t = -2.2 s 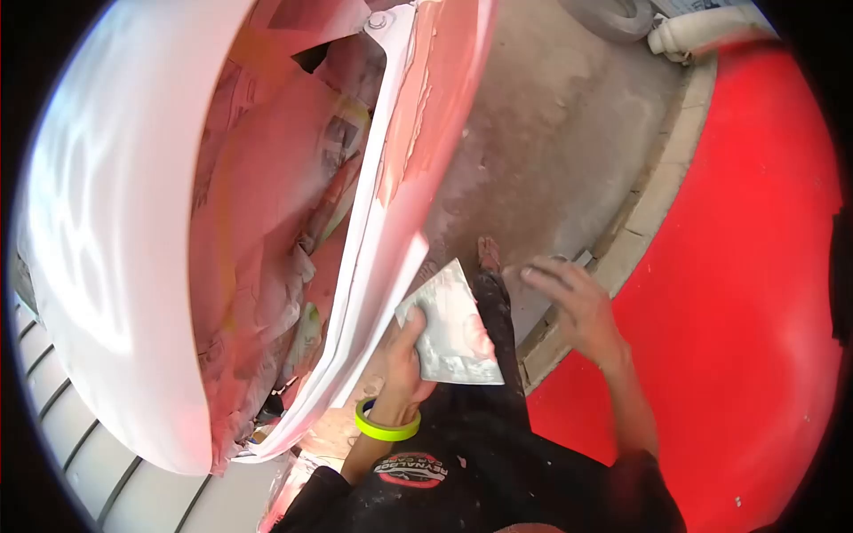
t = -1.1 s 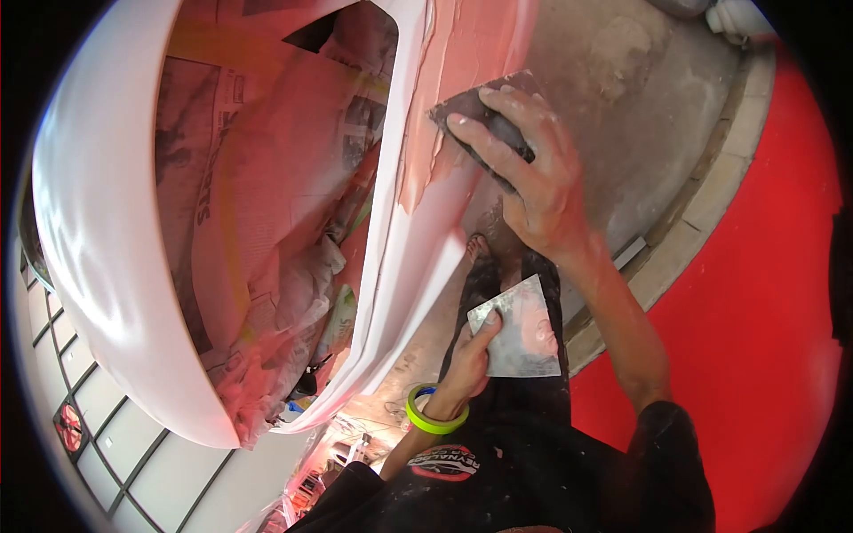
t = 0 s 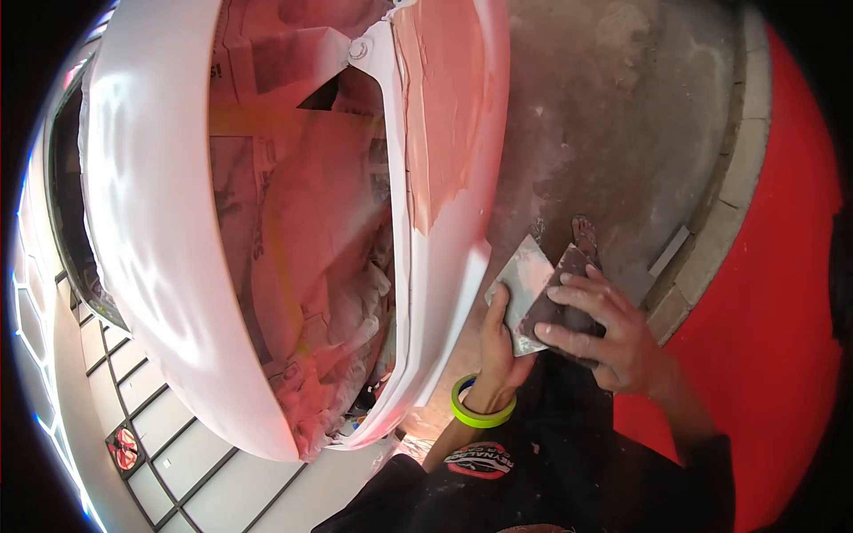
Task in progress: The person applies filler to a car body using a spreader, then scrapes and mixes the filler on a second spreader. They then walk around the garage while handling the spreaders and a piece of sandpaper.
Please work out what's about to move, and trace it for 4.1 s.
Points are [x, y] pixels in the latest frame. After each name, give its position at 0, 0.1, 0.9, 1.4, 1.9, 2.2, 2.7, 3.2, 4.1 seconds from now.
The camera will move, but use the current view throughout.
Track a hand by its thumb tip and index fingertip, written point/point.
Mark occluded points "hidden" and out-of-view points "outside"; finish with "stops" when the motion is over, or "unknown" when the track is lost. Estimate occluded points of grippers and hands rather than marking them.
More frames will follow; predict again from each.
shiny silver metal spreader: [522, 293] [528, 298] [548, 310] [531, 273] [539, 206] [552, 215] [567, 280] [562, 296] [482, 179]
dark grey metal spreader: [568, 304] [574, 306] [642, 208] [645, 215] [653, 185] [625, 181] [575, 63] [553, 53] [613, 113]
left hand: [502, 286]/[531, 269] [503, 287]/[534, 269] [575, 313]/[570, 270] [495, 238]/[531, 219] [508, 160]/[543, 153] [535, 167]/[555, 173] [546, 262]/[563, 255] [537, 275]/[560, 271] [431, 151]/[465, 138]
right hand: [574, 348]/[546, 336] [577, 354]/[553, 340] [673, 192]/[655, 167] [670, 239]/[631, 223] [672, 227]/[636, 210] [640, 229]/[599, 210] [595, 78]/[562, 43] [565, 67]/[524, 31] [643, 165]/[602, 141]

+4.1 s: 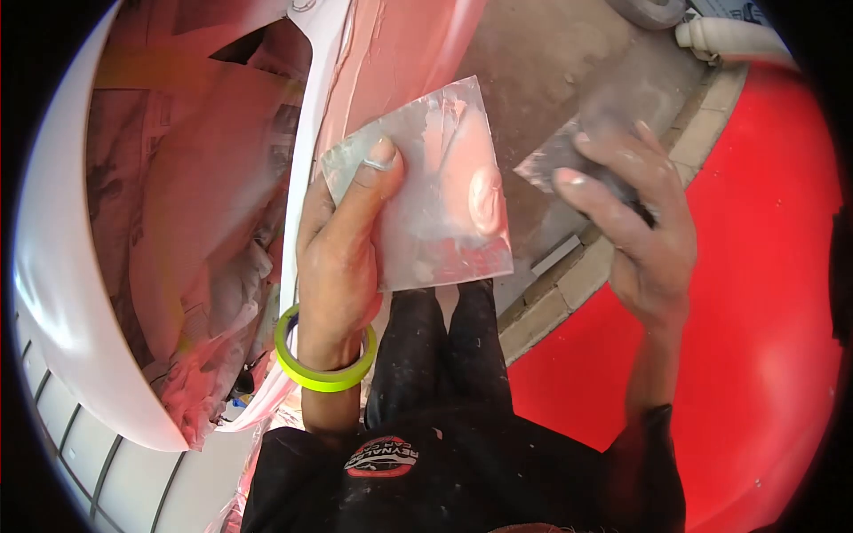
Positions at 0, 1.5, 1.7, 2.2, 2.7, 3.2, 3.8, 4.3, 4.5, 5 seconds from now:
shiny silver metal spreader: [424, 187] [448, 327] [447, 329] [446, 332] [451, 331] [452, 333] [449, 345] [444, 351] [439, 356] [435, 362]
dark grey metal spreader: [589, 157] [405, 19] [418, 12] outside outside outside [430, 51] [429, 90] [398, 129] [405, 171]
left hand: [377, 142]/[411, 130] [436, 315]/[455, 306] [437, 314]/[455, 304] [436, 318]/[455, 312] [439, 317]/[457, 310] [444, 322]/[459, 315] [444, 331]/[458, 327] [439, 338]/[452, 327] [435, 341]/[450, 331] [431, 349]/[444, 338]
right hand: [598, 213]/[570, 182] [435, 62]/[377, 54] [448, 51]/[390, 45] [465, 23]/[393, 11] [494, 21]/outside [472, 35]/[405, 8] [451, 103]/[397, 88] [436, 155]/[393, 140] [408, 187]/[369, 181] [400, 231]/[371, 223]

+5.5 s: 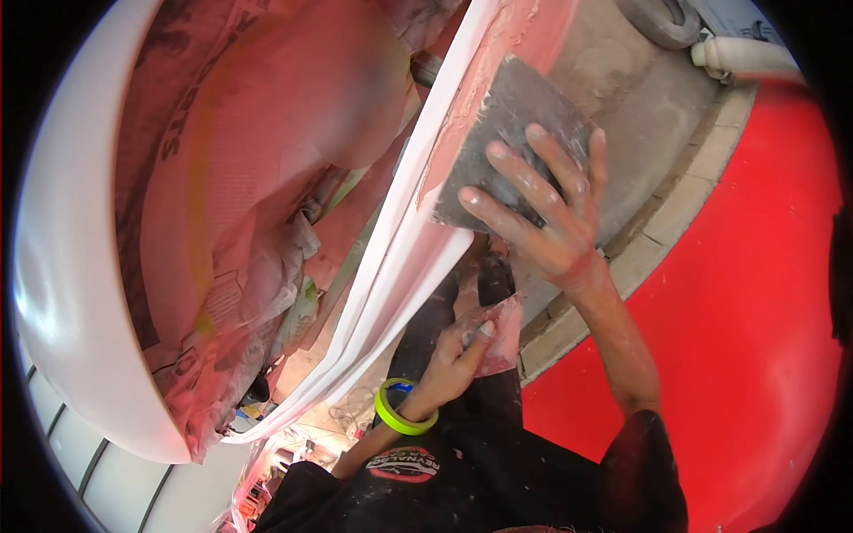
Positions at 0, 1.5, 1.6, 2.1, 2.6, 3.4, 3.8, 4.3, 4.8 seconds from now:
shiny silver metal spreader: [489, 337] [512, 320] [512, 319] [509, 320] [511, 320] [503, 321] [495, 326] [490, 335] [479, 341]
dark grey metal spreader: [514, 149] outside outside outside outside [577, 13] [570, 33] [558, 68] [542, 109]
left hand: [492, 325]/[499, 311] [493, 301]/[509, 292] [493, 301]/[510, 292] [491, 301]/[506, 291] [495, 301]/[511, 290] [488, 302]/[505, 291] [481, 307]/[498, 296] [475, 318]/[492, 305] [465, 325]/[483, 314]
right hand: [493, 219]/[473, 197] [584, 13]/outside [589, 12]/outside [575, 18]/outside [566, 20]/outside [559, 32]/outside [545, 56]/outside [532, 97]/[503, 37] [514, 135]/[482, 82]

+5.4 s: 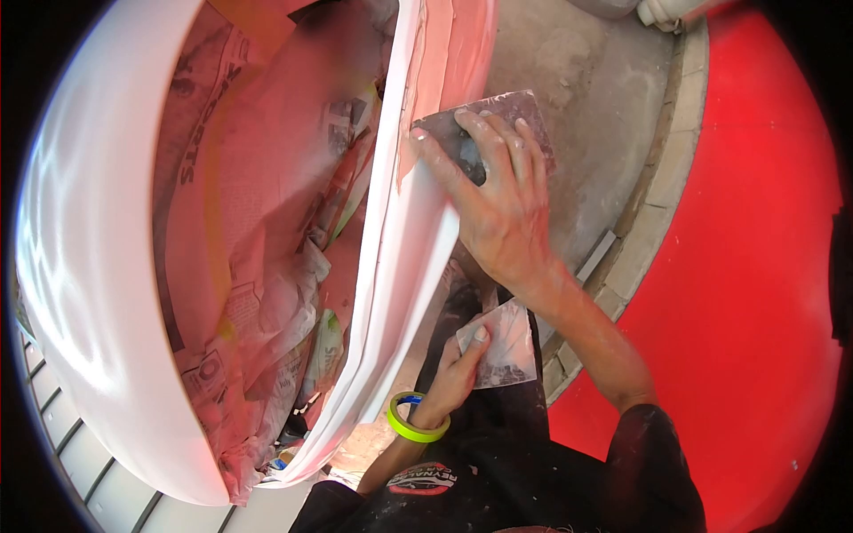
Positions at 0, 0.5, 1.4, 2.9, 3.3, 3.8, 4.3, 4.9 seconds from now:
shiny silver metal spreader: [500, 346] [494, 357] [518, 300] [533, 282] [529, 288] [528, 303] [525, 324] [526, 277]
dark grey metal spreader: [485, 141] [478, 197] [605, 229] [482, 35] [484, 72] [475, 129] [476, 193] [586, 257]
left hand: [482, 330]/[501, 320] [474, 334]/[493, 322] [472, 278]/[504, 259] [500, 262]/[521, 258] [500, 266]/[520, 260] [501, 279]/[518, 270] [499, 296]/[508, 284] [491, 251]/[519, 239]
right hand: [467, 183]/[426, 136] [455, 241]/[414, 196] [616, 247]/[593, 219] [493, 56]/[468, 26] [488, 95]/[463, 61] [477, 161]/[454, 128] [479, 231]/[455, 200] [599, 296]/[570, 284]

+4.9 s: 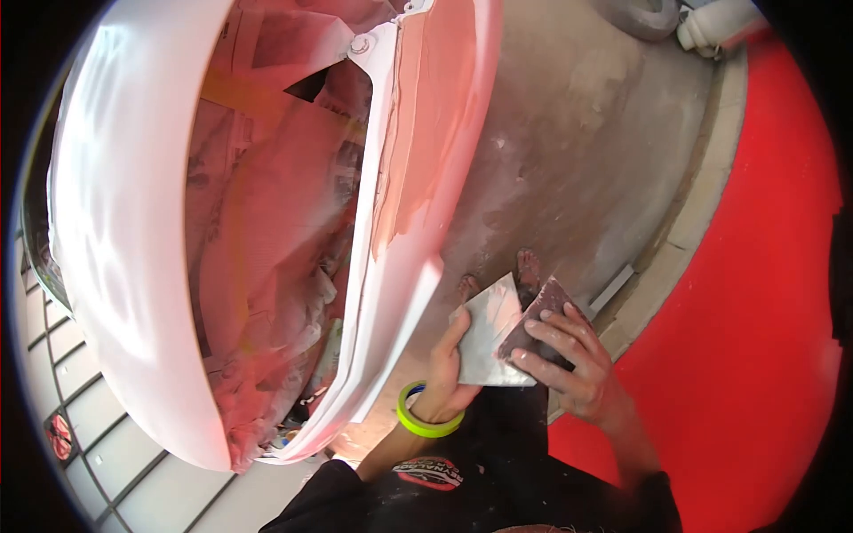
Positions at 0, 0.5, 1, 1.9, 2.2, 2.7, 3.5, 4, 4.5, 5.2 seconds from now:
shiny silver metal spreader: [493, 333] [501, 343] [503, 340] [551, 249] [529, 250] [509, 198] [494, 310] [487, 323] [488, 322] [481, 336]
dark grey metal spreader: [545, 328] [516, 94] [464, 96] [585, 242] [579, 228] [608, 182] [471, 46] [457, 95] [451, 52] [443, 169]
left hand: [462, 308]/[496, 297] [470, 324]/[499, 316] [473, 322]/[497, 313] [583, 289]/[566, 225] [480, 215]/[520, 212] [496, 166]/[507, 158] [478, 304]/[486, 299] [478, 320]/[484, 307] [477, 317]/[485, 303] [480, 323]/[492, 316]
right hand: [553, 365]/[521, 352] [529, 102]/[503, 67] [478, 124]/[449, 96] [605, 209]/[588, 191] [598, 260]/[577, 229] [624, 216]/[599, 189] [495, 56]/[469, 28] [490, 113]/[459, 80] [470, 72]/[448, 41] [450, 193]/[431, 156]

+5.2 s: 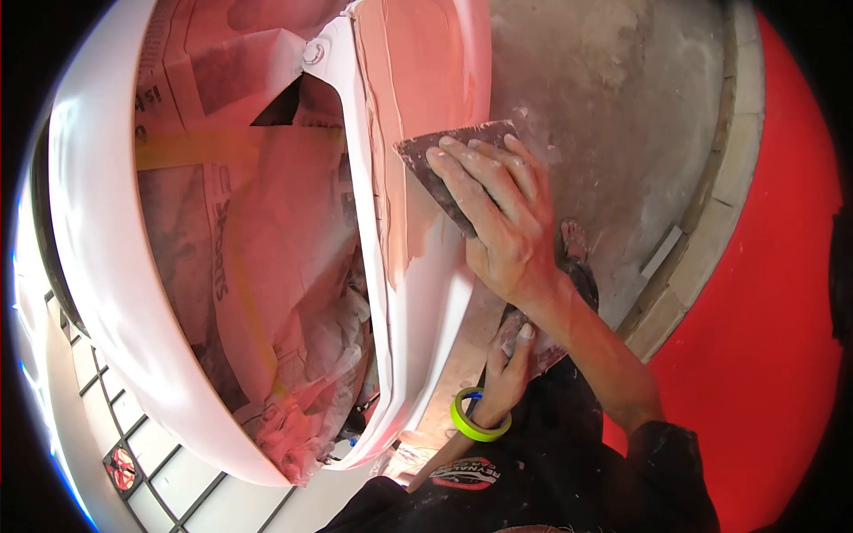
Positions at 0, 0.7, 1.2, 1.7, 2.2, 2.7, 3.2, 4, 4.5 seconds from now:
shiny silver metal spreader: [530, 342] [540, 318] [539, 317] [552, 329] [552, 336] [563, 328] [522, 246] [552, 255] [537, 241]
dark grey metal spreader: [461, 171] [585, 249] [641, 183] outside [473, 124] [538, 147] [611, 207] [624, 217] [639, 183]
left hand: [528, 329]/[541, 317] [508, 309]/[520, 288] [495, 296]/[529, 271] [524, 315]/[545, 303] [525, 321]/[544, 310] [542, 314]/[553, 303] [546, 286]/[502, 202] [505, 218]/[552, 202] [503, 186]/[535, 171]
right hand: [475, 197]/[444, 157] [604, 275]/[577, 229] [657, 200]/[632, 166] outside [523, 154]/[457, 147] [574, 179]/[533, 158] [640, 187]/[629, 165] [649, 256]/[614, 250] [668, 236]/[640, 235]

